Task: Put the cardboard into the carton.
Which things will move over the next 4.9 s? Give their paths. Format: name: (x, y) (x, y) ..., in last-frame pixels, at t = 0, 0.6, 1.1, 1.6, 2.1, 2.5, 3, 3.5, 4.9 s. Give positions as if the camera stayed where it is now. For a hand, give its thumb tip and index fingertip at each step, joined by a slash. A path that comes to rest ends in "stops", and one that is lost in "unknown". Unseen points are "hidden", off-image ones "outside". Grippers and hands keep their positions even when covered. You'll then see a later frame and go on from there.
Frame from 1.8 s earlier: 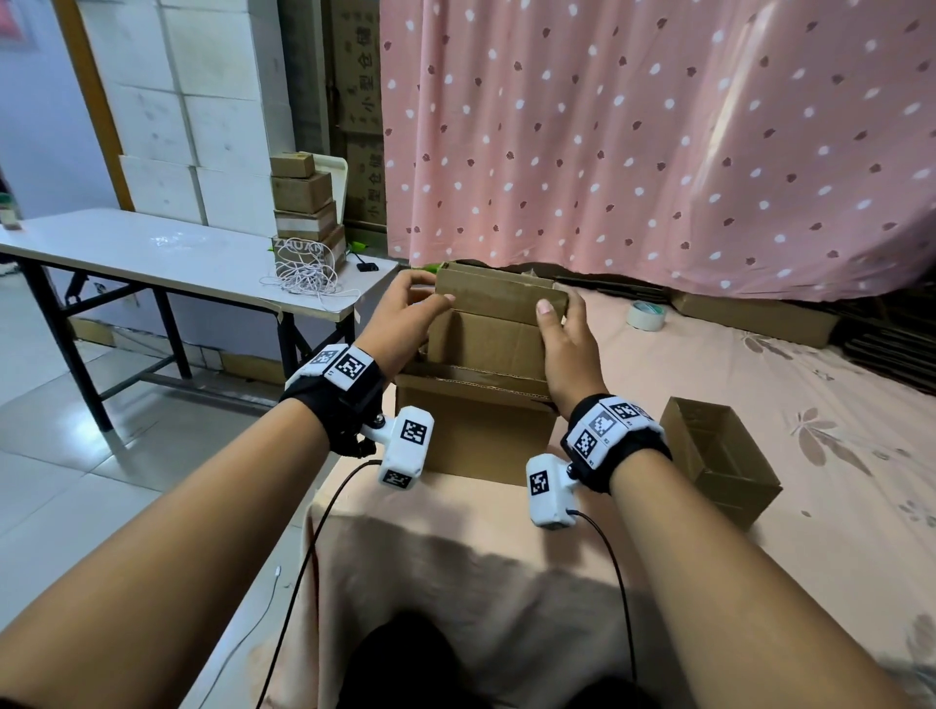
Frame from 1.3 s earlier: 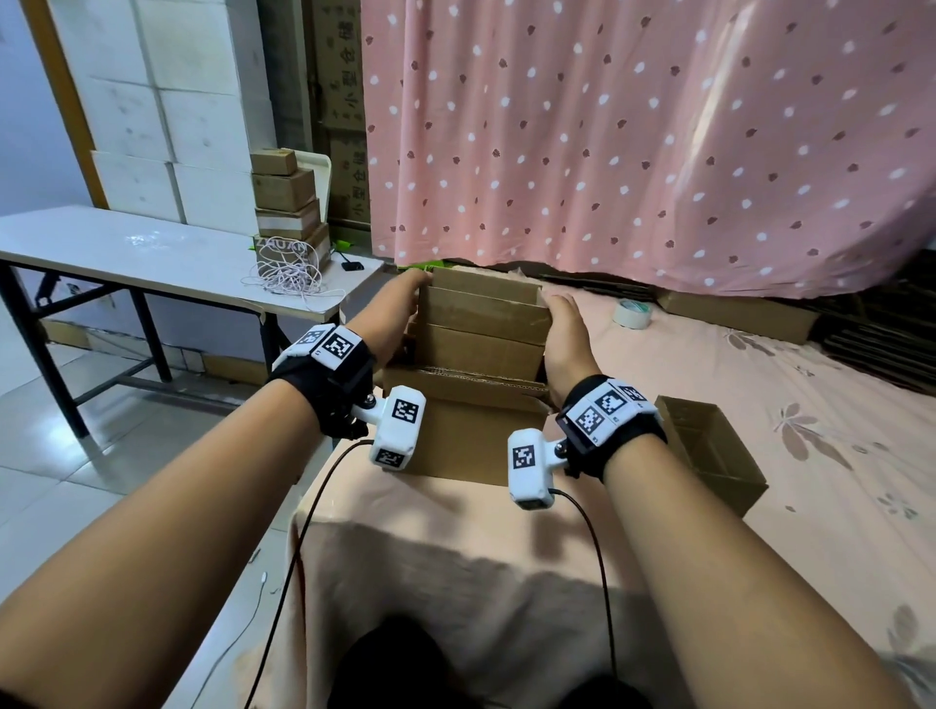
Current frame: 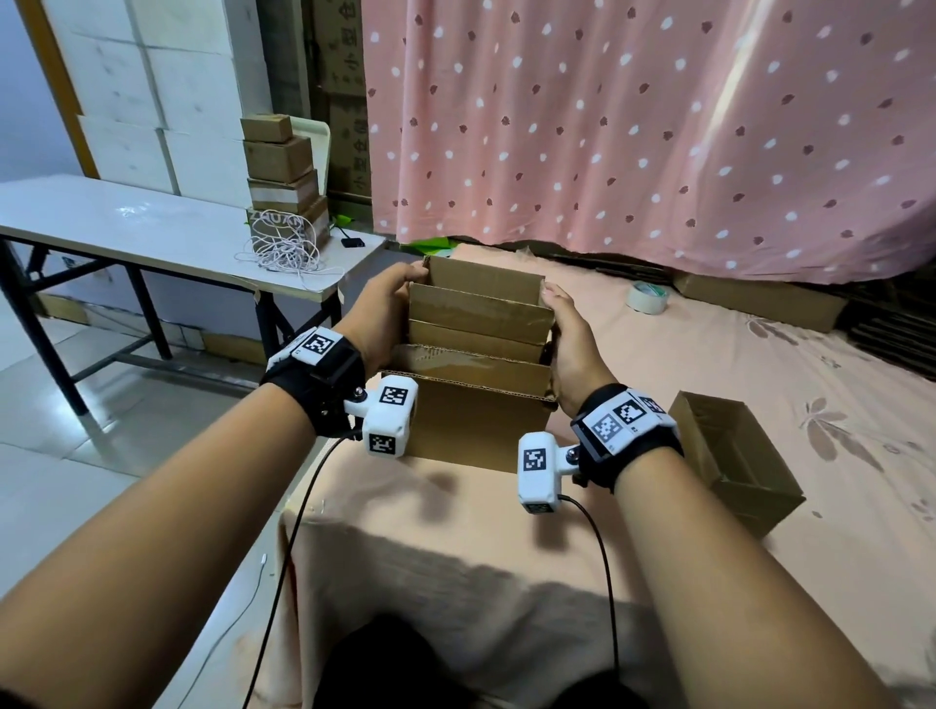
left hand: (424, 273)/(450, 285) (430, 272)/(454, 274) (423, 283)/(442, 268) (413, 303)/(421, 267) (412, 316)/(415, 268) (408, 331)/(412, 270) (405, 337)/(410, 270) (410, 340)/(417, 265) (418, 340)/(441, 289)
right hand: (537, 288)/(529, 282) (543, 301)/(533, 292) (535, 311)/(528, 296) (530, 316)/(525, 304) (537, 323)/(527, 314) (543, 333)/(528, 311) (547, 341)/(538, 310) (546, 354)/(538, 306) (526, 352)/(518, 305)

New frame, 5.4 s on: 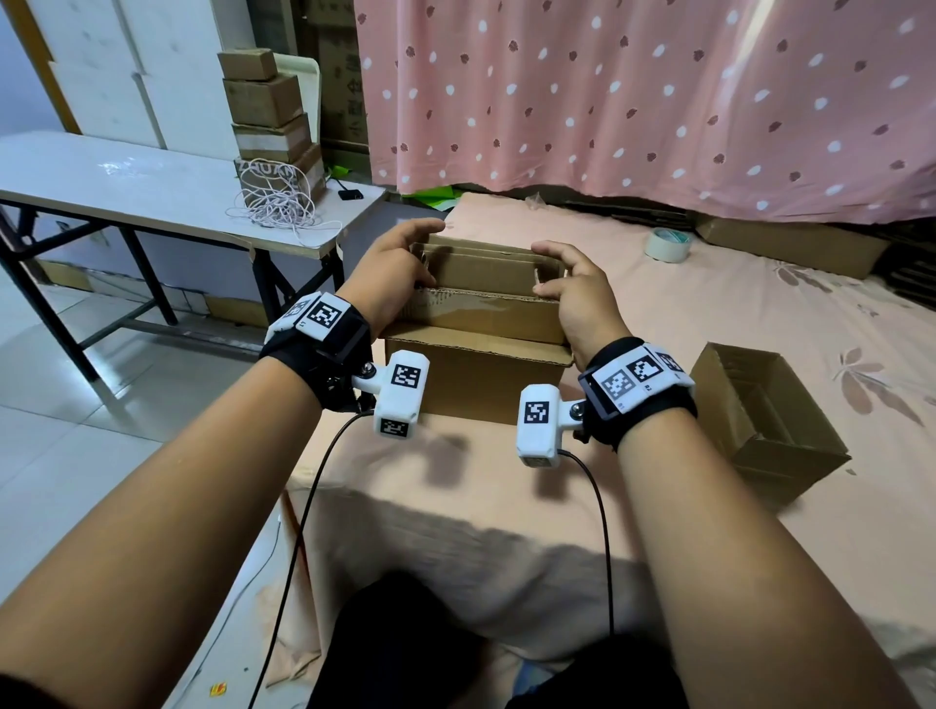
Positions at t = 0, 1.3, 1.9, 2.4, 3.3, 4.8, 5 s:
medium open cardboard box: (484, 273) (581, 299) (581, 299) (581, 299) (581, 299) hidden hidden
small open cardboard box: (769, 421) (769, 421) (769, 457) (744, 443) (765, 390) (590, 156) (529, 154)
left hand: (419, 289)/(444, 230) (554, 247)/(569, 217) (759, 384)/(743, 354) (708, 378)/(703, 366) (713, 309)/(782, 276) (519, 235)/(492, 102) (461, 226)/(442, 106)
right hand: (542, 297)/(530, 250) (686, 260)/(665, 276) (769, 395)/(757, 378) (774, 411)/(765, 366) (761, 405)/(785, 307) (603, 214)/(648, 136) (549, 202)/(583, 136)

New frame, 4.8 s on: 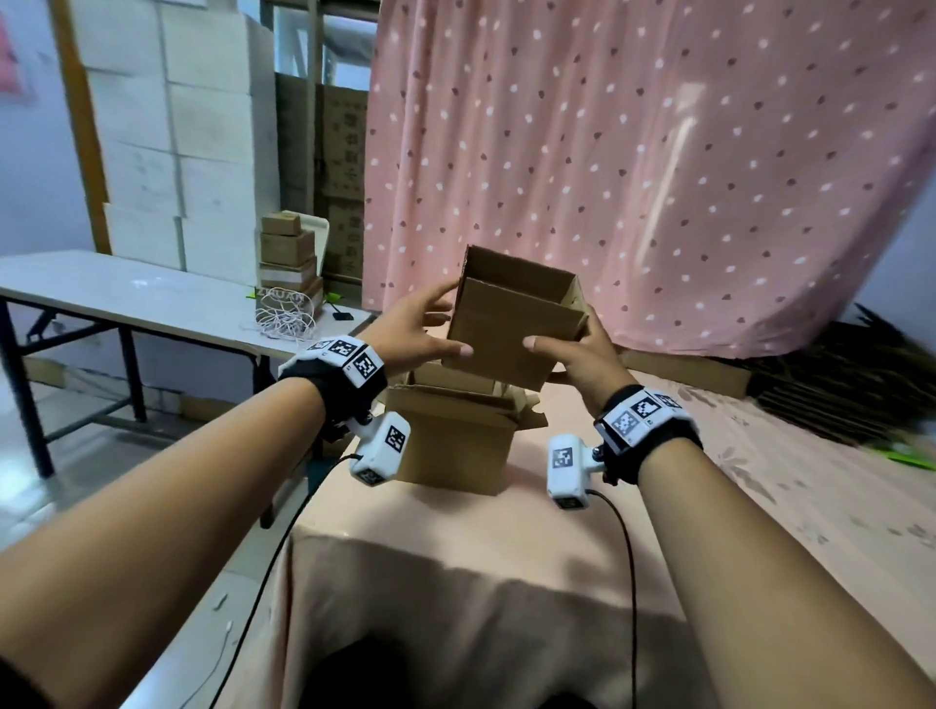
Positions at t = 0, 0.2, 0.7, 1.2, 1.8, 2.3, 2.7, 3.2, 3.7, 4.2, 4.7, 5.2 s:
small open cardboard box: (515, 319) (486, 313) (468, 335) (475, 345) (476, 358) (484, 359) (488, 361) (485, 361) stops
left hand: (480, 354)/(466, 285) (446, 347)/(438, 283) (435, 361)/(428, 315) (446, 373)/(434, 331) (451, 381)/(436, 351) (464, 359)/(443, 370) (469, 363)/(443, 362) (473, 326)/(447, 344) (470, 327)/(451, 321) (463, 338)/(444, 326) (461, 332)/(445, 322) (440, 328)/(458, 340)
right hand: (526, 345)/(548, 308) (498, 337)/(516, 303) (477, 345)/(488, 327) (482, 353)/(490, 346) (484, 364)/(488, 358) (497, 373)/(500, 360) (502, 376)/(505, 370) (504, 377)/(508, 379) (503, 356)/(495, 363) (519, 339)/(504, 351) (523, 351)/(514, 356) (539, 350)/(522, 359)

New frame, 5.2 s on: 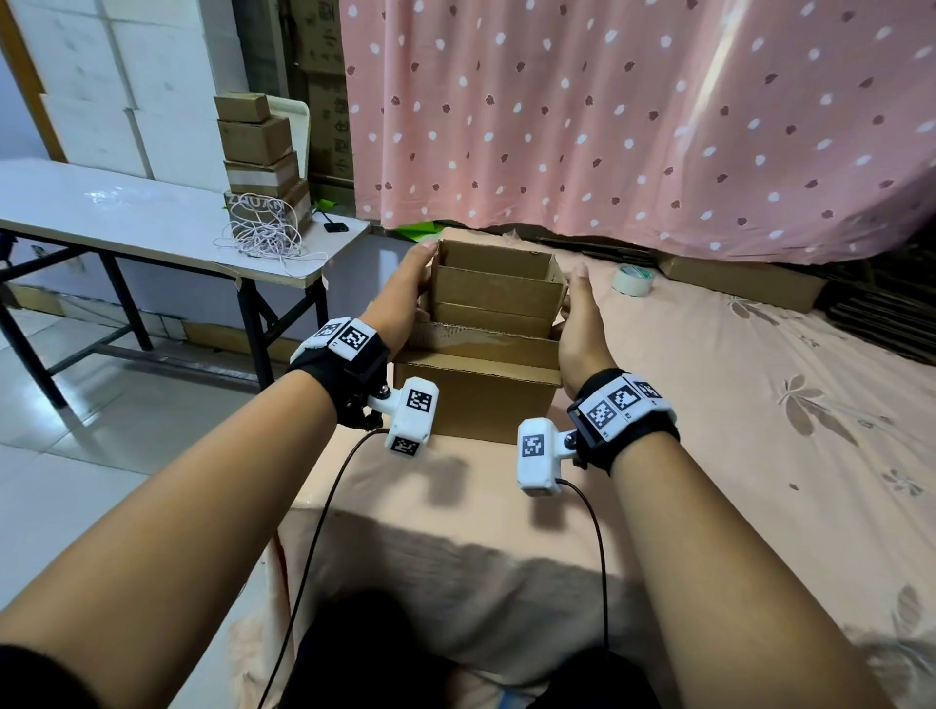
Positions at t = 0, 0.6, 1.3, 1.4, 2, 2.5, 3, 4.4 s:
small open cardboard box: (496, 291) (493, 294) (491, 305) (491, 306) stops
left hand: (437, 238)/(464, 254) (433, 265)/(422, 244) (432, 293)/(415, 252) (431, 300)/(417, 251) (428, 312)/(426, 247) (425, 280)/(379, 264) (356, 267)/(388, 292) (400, 264)/(421, 269)
right hand: (575, 265)/(550, 276) (559, 278)/(548, 283) (550, 315)/(562, 285) (556, 326)/(565, 284) (550, 326)/(541, 278) (585, 301)/(587, 291) (607, 309)/(573, 320) (582, 302)/(552, 305)

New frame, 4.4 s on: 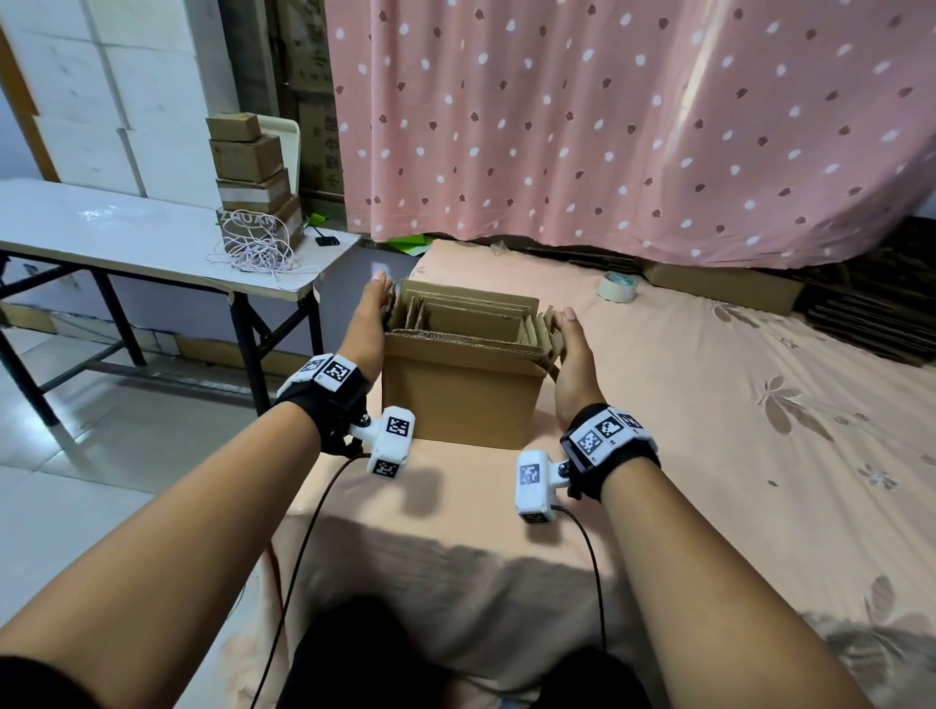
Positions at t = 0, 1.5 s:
left hand: (387, 277)/(408, 281) (405, 313)/(416, 294)
right hand: (561, 310)/(534, 313) (533, 321)/(528, 300)

